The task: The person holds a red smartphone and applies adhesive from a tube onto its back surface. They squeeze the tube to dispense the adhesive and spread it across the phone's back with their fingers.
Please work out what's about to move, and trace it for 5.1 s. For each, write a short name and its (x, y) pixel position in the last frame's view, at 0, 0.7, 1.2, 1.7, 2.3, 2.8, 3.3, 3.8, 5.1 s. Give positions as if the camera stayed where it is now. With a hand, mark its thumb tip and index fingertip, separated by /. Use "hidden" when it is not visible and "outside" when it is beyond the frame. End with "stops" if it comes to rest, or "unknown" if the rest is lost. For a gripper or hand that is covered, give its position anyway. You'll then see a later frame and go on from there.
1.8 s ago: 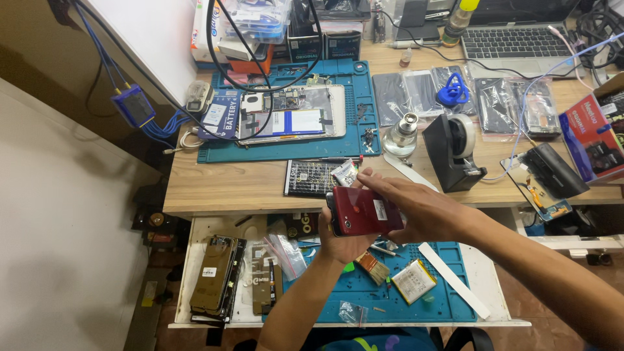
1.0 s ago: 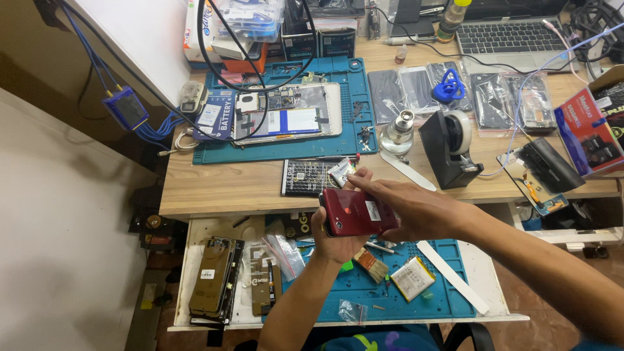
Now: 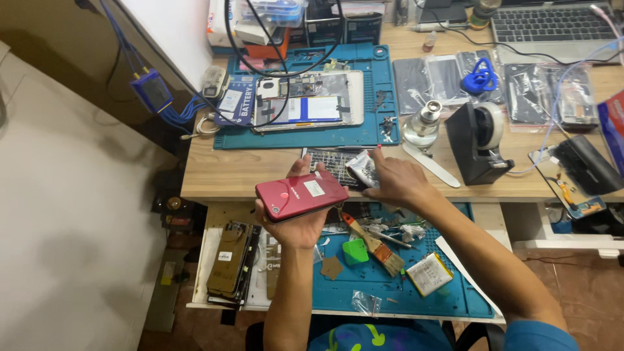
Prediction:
red smartphone: (301, 195) (329, 193) stops
yellow adhesive tube: (369, 173) (400, 209) (390, 209) (388, 208) (388, 204) (389, 204) (393, 202) (398, 201) (407, 196)
left hand: (255, 202)/(297, 159) (301, 208)/(314, 159) (303, 209)/(317, 159) (305, 209)/(316, 159) (305, 207)/(318, 159) (302, 206)/(321, 160) (301, 207)/(322, 164) stops
right hand: (363, 197)/(373, 162) (420, 222)/(396, 204) (406, 219)/(387, 206) (403, 219)/(387, 205) (399, 215)/(388, 204) (405, 212)/(393, 203) (407, 210)/(400, 199) (409, 208)/(405, 196) (414, 203)/(413, 189)

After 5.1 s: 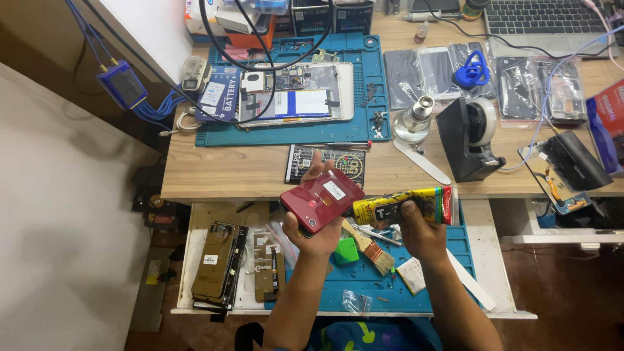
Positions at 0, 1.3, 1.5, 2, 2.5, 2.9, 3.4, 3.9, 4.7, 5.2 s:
red smartphone: (322, 200) (319, 202) (319, 202) (317, 203) (315, 203) (314, 205) (297, 202) (293, 214) (337, 218) (345, 210)
yellow adhesive tube: (404, 208) (412, 203) (414, 203) (417, 201) (419, 200) (419, 199) (435, 174) (353, 180) (346, 183) (346, 183)
left hand: (285, 215)/(313, 169) (280, 216)/(312, 168) (280, 216)/(312, 169) (274, 216)/(309, 169) (272, 215)/(308, 168) (270, 218)/(306, 169) (247, 211)/(292, 165) (241, 217)/(291, 176) (300, 209)/(343, 184) (288, 227)/(334, 168)
right hand: (407, 206)/(405, 191) (414, 200)/(411, 187) (413, 200)/(411, 186) (416, 197)/(414, 184) (419, 197)/(417, 185) (419, 193)/(418, 184) (425, 164)/(427, 165) (342, 175)/(356, 161) (346, 249)/(340, 175) (358, 243)/(355, 169)

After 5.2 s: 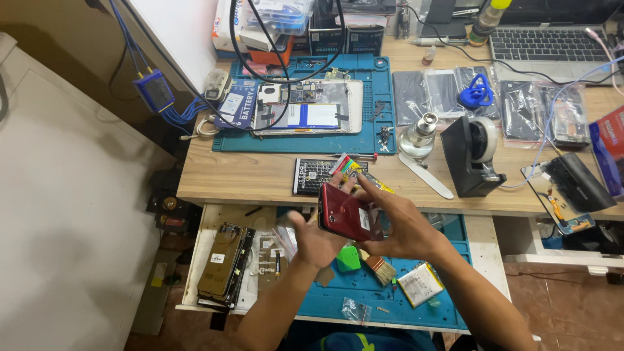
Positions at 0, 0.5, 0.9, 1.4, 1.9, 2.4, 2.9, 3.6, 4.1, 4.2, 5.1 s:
red smartphone: (349, 214) (346, 204) (337, 204) (324, 204) (291, 190) (300, 186) (306, 192) stops
yellow adhesive tube: (359, 177) (359, 177) (359, 177) (359, 177) (356, 180) (465, 193) (437, 216) (418, 220) stops
left hand: (295, 223)/(341, 174) (365, 240)/(350, 179) (354, 234)/(342, 185) (332, 224)/(318, 179) (268, 194)/(291, 168) (277, 194)/(296, 162) (286, 203)/(300, 169) stops
right hand: (360, 246)/(360, 175) (354, 239)/(354, 164) (348, 239)/(344, 161) (350, 228)/(349, 155) (366, 201)/(366, 168) (444, 226)/(432, 180) (430, 237)/(417, 204) (419, 241)/(402, 215) stops

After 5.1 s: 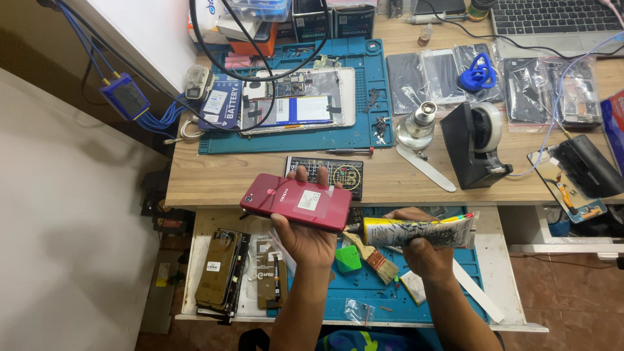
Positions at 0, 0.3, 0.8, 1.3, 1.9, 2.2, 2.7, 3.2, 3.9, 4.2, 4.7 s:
right hand: (416, 240)/(399, 212) (415, 239)/(399, 210) (415, 239)/(399, 211) (415, 237)/(400, 210) (415, 236)/(401, 208) (415, 234)/(401, 208) (419, 228)/(406, 203) (414, 227)/(402, 203) stops

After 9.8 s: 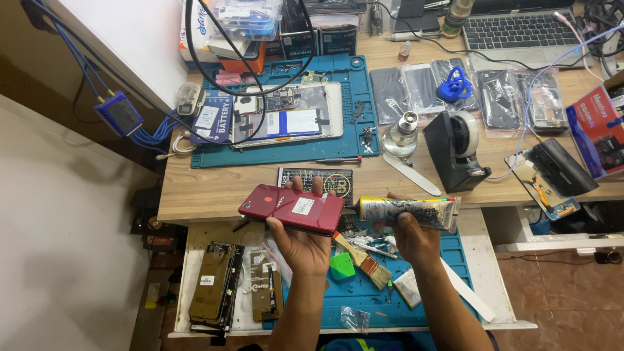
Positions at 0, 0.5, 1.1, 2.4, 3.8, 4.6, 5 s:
red smartphone: (292, 209) (292, 208) (294, 209) (294, 200) (304, 197) stops
yellow adhesive tube: (409, 212) (409, 212) (410, 205) (317, 180) stops
left hand: (268, 220)/(286, 187) (269, 219)/(287, 186) (268, 217)/(291, 186) (272, 206)/(295, 183) (287, 198)/(303, 182) stops
right hand: (402, 216)/(393, 194) (402, 215)/(391, 193) (407, 206)/(400, 185) (412, 172)/(411, 164) (370, 195)/(370, 193) (373, 191)/(370, 190) (362, 185)/(358, 177)

